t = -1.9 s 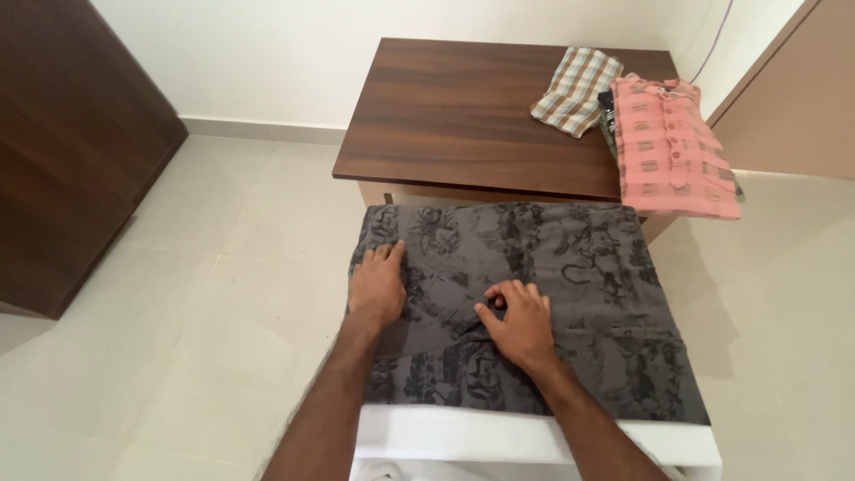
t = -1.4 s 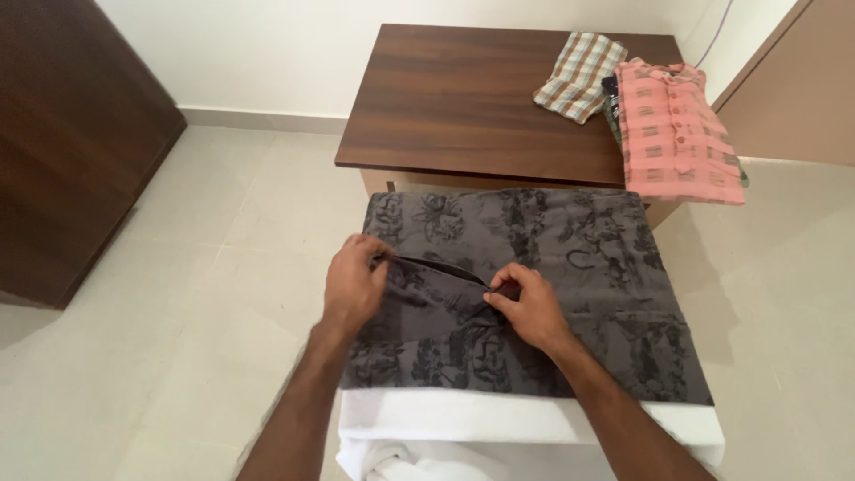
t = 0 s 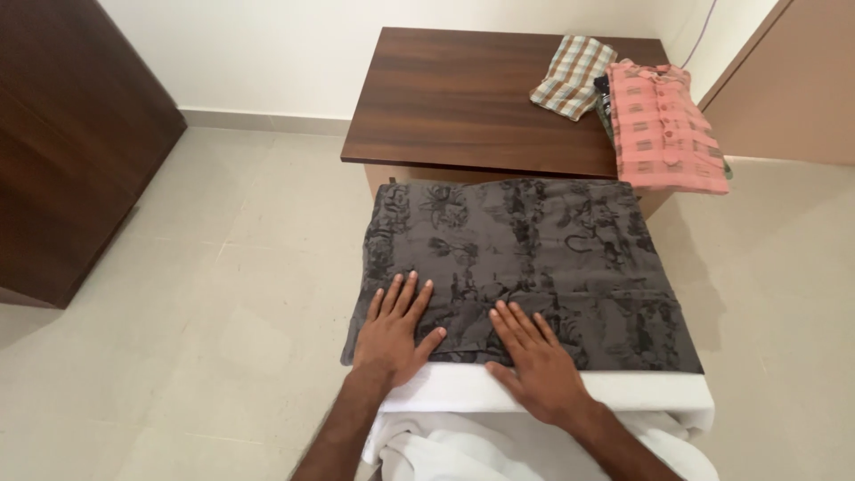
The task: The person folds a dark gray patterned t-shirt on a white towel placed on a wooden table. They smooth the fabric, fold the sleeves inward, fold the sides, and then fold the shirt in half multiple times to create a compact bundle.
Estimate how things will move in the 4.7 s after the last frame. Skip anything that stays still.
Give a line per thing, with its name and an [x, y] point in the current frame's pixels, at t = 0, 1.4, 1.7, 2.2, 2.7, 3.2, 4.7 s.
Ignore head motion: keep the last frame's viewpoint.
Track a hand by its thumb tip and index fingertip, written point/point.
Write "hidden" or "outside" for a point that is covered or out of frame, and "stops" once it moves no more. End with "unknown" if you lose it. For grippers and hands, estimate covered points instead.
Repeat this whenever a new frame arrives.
left hand: [442, 331]/[427, 281] [436, 315]/[423, 277] [438, 312]/[425, 275] [437, 311]/[421, 275] [407, 252]/[388, 222] [375, 190]/[362, 191] [375, 240]/[370, 235]
right hand: [488, 364]/[495, 312] [645, 293]/[672, 280] [686, 284]/[643, 301] [662, 293]/[634, 310] [599, 248]/[607, 220] [614, 214]/[625, 192] [686, 248]/[689, 238]

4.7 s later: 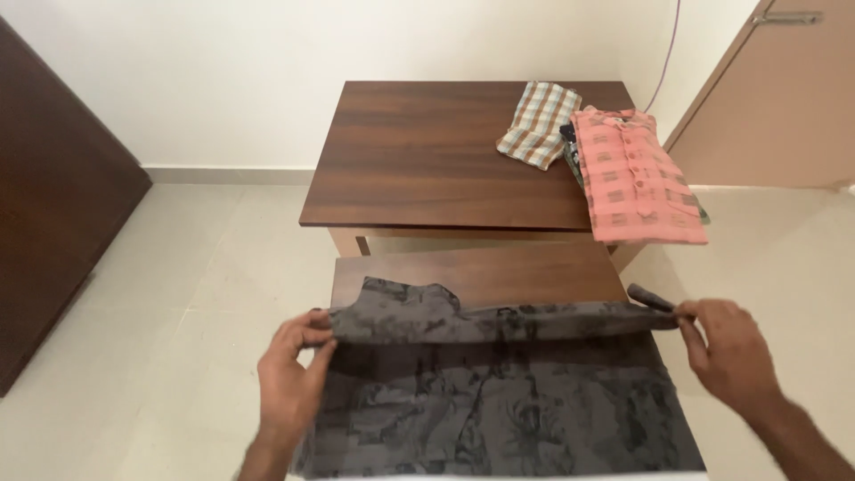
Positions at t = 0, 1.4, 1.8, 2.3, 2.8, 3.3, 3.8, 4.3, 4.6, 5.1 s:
dark gray patterned t-shirt: [494, 374] [501, 393] [495, 385] stops
left hand: [333, 341]/[327, 336] [342, 333]/[332, 324] [344, 324]/[354, 304] [306, 336]/[306, 321] [332, 341]/[325, 306] [373, 339]/[349, 301] [369, 324]/[337, 321] [367, 319]/[351, 317] [355, 353]/[344, 333] [354, 367]/[336, 350]
right hand: [680, 324]/[682, 312] [702, 404]/[686, 400] [677, 336]/[656, 310] [691, 356]/[686, 351] [685, 421]/[666, 361] [680, 431]/[666, 398] [492, 333]/[493, 325] [462, 320]/[467, 315] [465, 340]/[466, 321] [451, 344]/[464, 339]

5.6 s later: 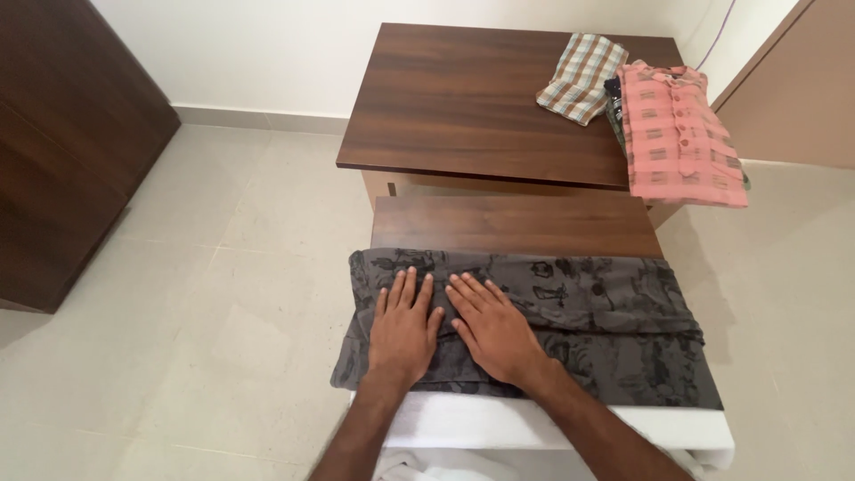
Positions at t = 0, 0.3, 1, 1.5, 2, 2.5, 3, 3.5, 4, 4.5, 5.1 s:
dark gray patterned t-shirt: [524, 326] [523, 326] [523, 327] [522, 333] [515, 324] [502, 322] [514, 324] [523, 325] [524, 326] [527, 330] [525, 323]
left hand: [436, 308]/[428, 278] [436, 325]/[409, 276] [436, 282]/[423, 249] [438, 287]/[416, 248] [349, 251]/[354, 267] [340, 253]/[325, 254] [345, 258]/[313, 239] [498, 323]/[492, 280] [550, 317]/[548, 309] [550, 321]/[538, 305] [549, 316]/[540, 313]
right hand: [460, 319]/[453, 289] [476, 325]/[491, 275] [562, 301]/[571, 263] [642, 289]/[652, 258] [536, 356]/[540, 303] [511, 358]/[511, 310] [472, 362]/[477, 309] [684, 324]/[695, 302] [724, 332]/[717, 331] [713, 353]/[699, 343] [718, 336]/[712, 326]

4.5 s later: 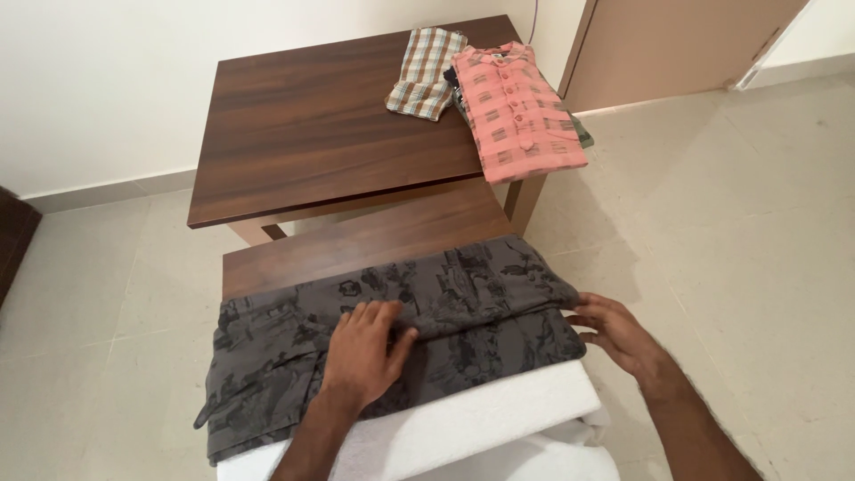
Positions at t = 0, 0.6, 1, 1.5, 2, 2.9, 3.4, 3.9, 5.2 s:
left hand: [405, 330]/[394, 316] [401, 327]/[395, 324] [403, 288]/[398, 271] [411, 299]/[400, 257] [393, 296]/[380, 258] [371, 295]/[360, 271] [395, 367]/[391, 341] [353, 395]/[344, 367] [398, 333]/[379, 275]
right hand: [576, 308]/[565, 302] [581, 289]/[575, 282] [568, 254]/[551, 256] [538, 234]/[538, 235] [478, 283]/[480, 248] [554, 275]/[535, 292] [571, 288]/[560, 295] [526, 314]/[532, 300] [438, 339]/[441, 329]

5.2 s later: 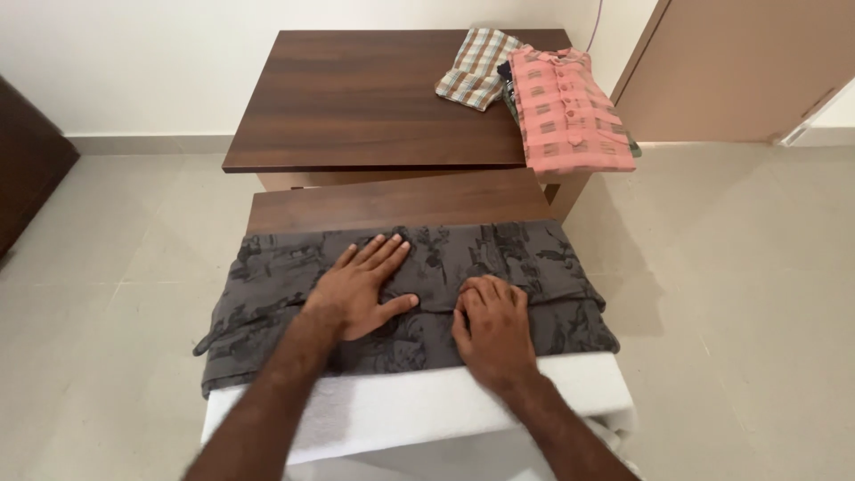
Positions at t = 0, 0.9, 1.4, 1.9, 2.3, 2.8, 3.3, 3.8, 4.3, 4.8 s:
left hand: [416, 302]/[404, 243] [441, 284]/[428, 243] [438, 287]/[426, 246] [439, 290]/[428, 249] [439, 290]/[428, 248] [436, 279]/[409, 234] [417, 275]/[383, 238] stops
right hand: [456, 314]/[461, 304] [456, 313]/[480, 268] [608, 299]/[602, 287] [616, 309]/[622, 306] [601, 316]/[601, 308] [524, 281]/[523, 255] [565, 237]/[553, 244] [609, 272]/[590, 269] [598, 278]/[568, 299] [609, 271]/[586, 287]

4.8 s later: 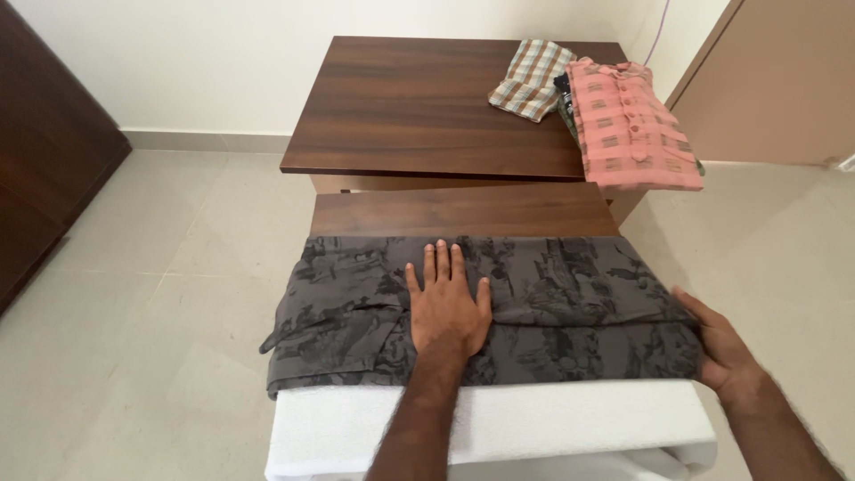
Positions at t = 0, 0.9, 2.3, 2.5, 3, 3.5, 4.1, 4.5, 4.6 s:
dark gray patterned t-shirt: [478, 310] [513, 310] [401, 285] [412, 294] [411, 297] [409, 294] [506, 341] [510, 343] [512, 345]
left hand: [484, 280]/[451, 244] [523, 301]/[501, 253] [247, 217]/[332, 224] [297, 248]/[332, 258] [297, 274]/[288, 248] [294, 282]/[289, 281] [392, 350]/[359, 318] [401, 343]/[358, 320] [403, 344]/[359, 321]
right hand: [676, 289]/[647, 305] [728, 264]/[704, 265] [336, 192]/[368, 165] [459, 222]/[486, 192] [519, 274]/[530, 267] [496, 271]/[516, 259] [643, 321]/[658, 313] [641, 353]/[650, 337] [648, 353]/[649, 341]

